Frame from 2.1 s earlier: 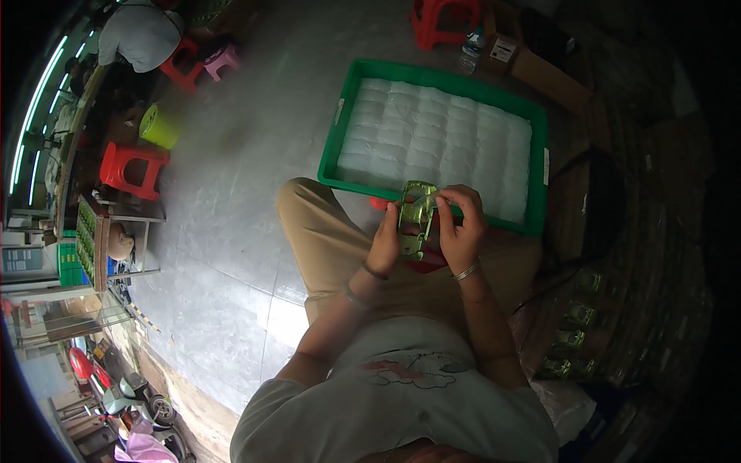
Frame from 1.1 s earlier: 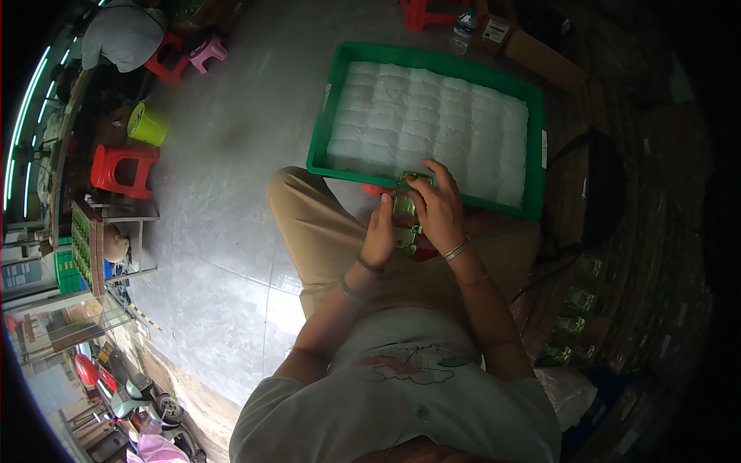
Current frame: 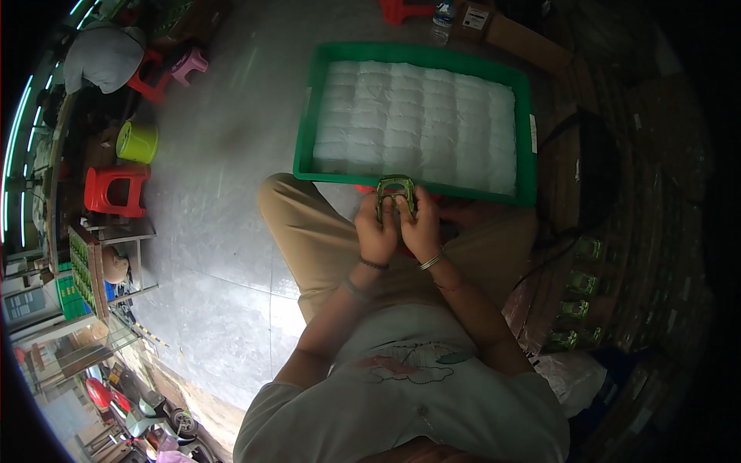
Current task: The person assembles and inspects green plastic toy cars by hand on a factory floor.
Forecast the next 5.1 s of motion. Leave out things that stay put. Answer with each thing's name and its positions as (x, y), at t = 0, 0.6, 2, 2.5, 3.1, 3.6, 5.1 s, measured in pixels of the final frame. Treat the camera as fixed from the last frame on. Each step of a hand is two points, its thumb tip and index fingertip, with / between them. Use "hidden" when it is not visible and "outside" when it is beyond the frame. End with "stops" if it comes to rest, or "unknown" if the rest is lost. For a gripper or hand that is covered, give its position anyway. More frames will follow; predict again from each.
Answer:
green toy car shell: hidden hidden hidden (597, 225) (348, 178) (348, 173) (371, 190)
left hand: (387, 200)/(389, 199) (387, 201)/(389, 195) (411, 215)/(411, 211) (410, 199)/(419, 199) (332, 182)/(336, 172) (333, 180)/(333, 171) (346, 182)/(368, 174)
right hand: (398, 198)/(406, 197) (399, 201)/(405, 193) (605, 281)/(614, 278) (602, 234)/(618, 219) (354, 156)/(345, 150) (358, 150)/(354, 145) (429, 148)/(430, 144)

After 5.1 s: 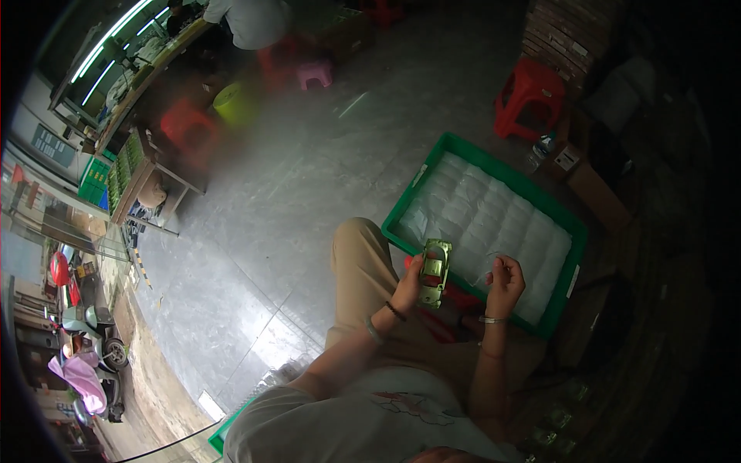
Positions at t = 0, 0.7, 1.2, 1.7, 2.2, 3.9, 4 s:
green toy car shell: (434, 272) (438, 278) (434, 280) (428, 279) (433, 272) (499, 323) (517, 337)
left hand: (420, 256)/(437, 258) (416, 260)/(436, 258) (413, 260)/(434, 263) (425, 272)/(427, 273) (427, 270)/(425, 269) (461, 312)/(468, 302) (463, 316)/(470, 306)
right hand: (496, 260)/(497, 257) (455, 262)/(456, 257) (446, 262)/(446, 256) (438, 269)/(436, 257) (436, 270)/(438, 271) (501, 322)/(504, 326) (521, 337)/(521, 340)

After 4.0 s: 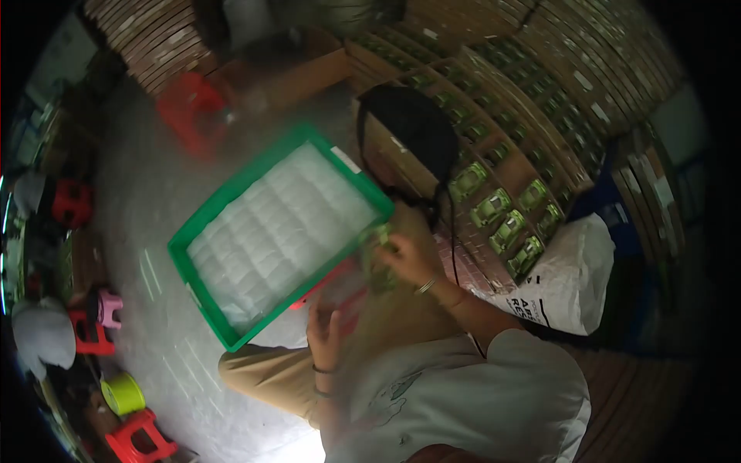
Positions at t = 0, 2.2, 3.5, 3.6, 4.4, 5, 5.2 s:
green toy car shell: hidden (280, 337) (259, 340) (259, 347) (261, 360) (257, 360) (249, 335)
left hand: (330, 311)/(324, 298) (277, 337)/(282, 332) (246, 358)/(256, 335) (246, 361)/(255, 338) (250, 368)/(258, 345) (245, 368)/(253, 352) (249, 347)/(250, 339)
right hand: (379, 253)/(386, 250) (226, 271)/(214, 265) (250, 305)/(240, 292) (247, 314)/(238, 302) (245, 349)/(237, 349) (245, 353)/(229, 352) (244, 340)/(230, 336)

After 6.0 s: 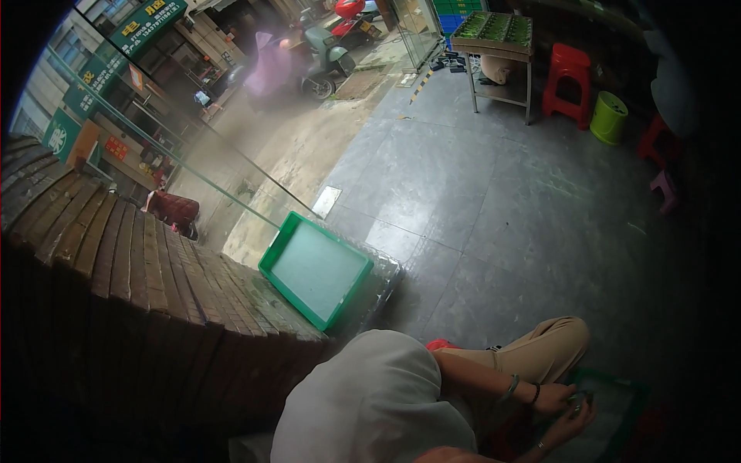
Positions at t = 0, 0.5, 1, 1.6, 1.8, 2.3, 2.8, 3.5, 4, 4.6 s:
green toy car shell: (578, 402) (548, 420) (572, 434) (556, 450) (555, 450) (554, 453) outside outside hidden hidden
left hand: (567, 405)/(571, 394) (551, 416)/(561, 407) (574, 427)/(573, 422) (560, 446)/(558, 444) (560, 445)/(557, 443) (556, 449)/(557, 447) outside (524, 460)/(521, 459) (515, 455)/(515, 453) (534, 454)/(530, 457)
right hand: (579, 404)/(586, 399) (565, 417)/(570, 416) (567, 446)/(578, 449) (558, 455)/(553, 456) (556, 454)/(552, 456) (553, 458)/(553, 459) outside outside outside outside

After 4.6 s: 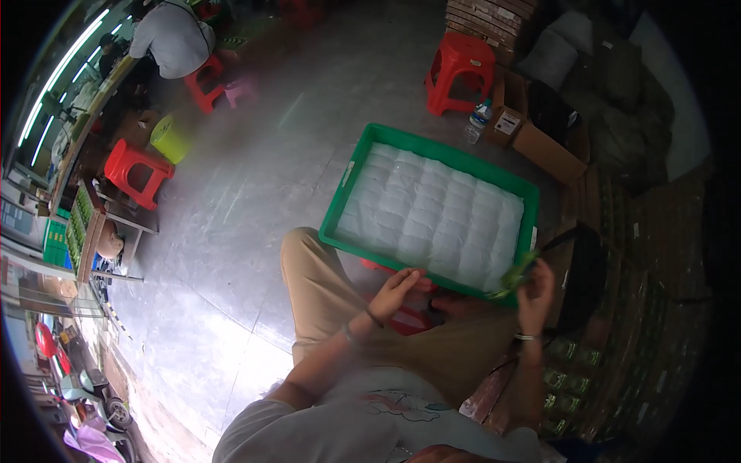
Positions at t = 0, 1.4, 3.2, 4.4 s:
green toy car shell: (514, 278) (368, 258) (402, 273) (406, 264)
left hand: (416, 274)/(425, 273) (369, 262)/(372, 255) (393, 261)/(396, 264) (397, 263)/(398, 264)
right hand: (522, 286)/(540, 263) (439, 204)/(437, 196) (407, 258)/(404, 244) (408, 261)/(411, 268)

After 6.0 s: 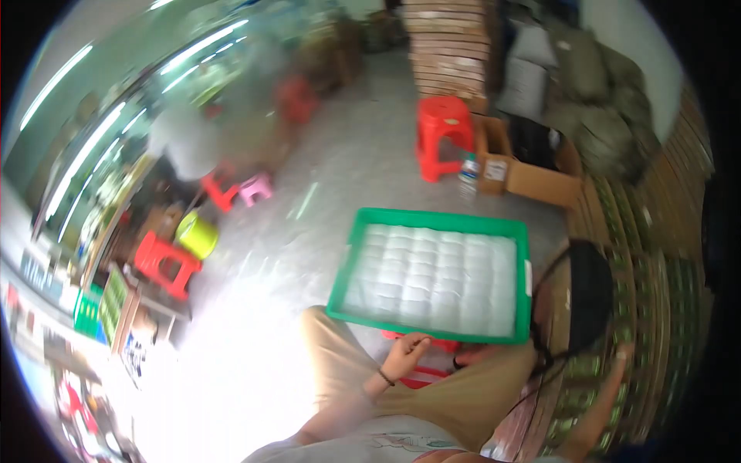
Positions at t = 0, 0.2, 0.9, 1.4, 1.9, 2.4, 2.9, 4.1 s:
green toy car shell: hidden hidden hidden (511, 292) (329, 331) (351, 328) (359, 326) (367, 327)
left hand: (427, 342)/(429, 342) (392, 339)/(393, 338) (325, 337)/(315, 324) (343, 325)/(355, 320) (334, 337)/(341, 332) (345, 331)/(350, 328) (351, 332)/(357, 330) (345, 326)/(370, 321)
right hand: (620, 335)/(617, 341) (593, 306)/(598, 313) (610, 280)/(614, 275) (516, 301)/(521, 271) (370, 253)/(363, 242) (394, 231)/(395, 229) (391, 238)/(392, 230) (384, 313)/(378, 308)

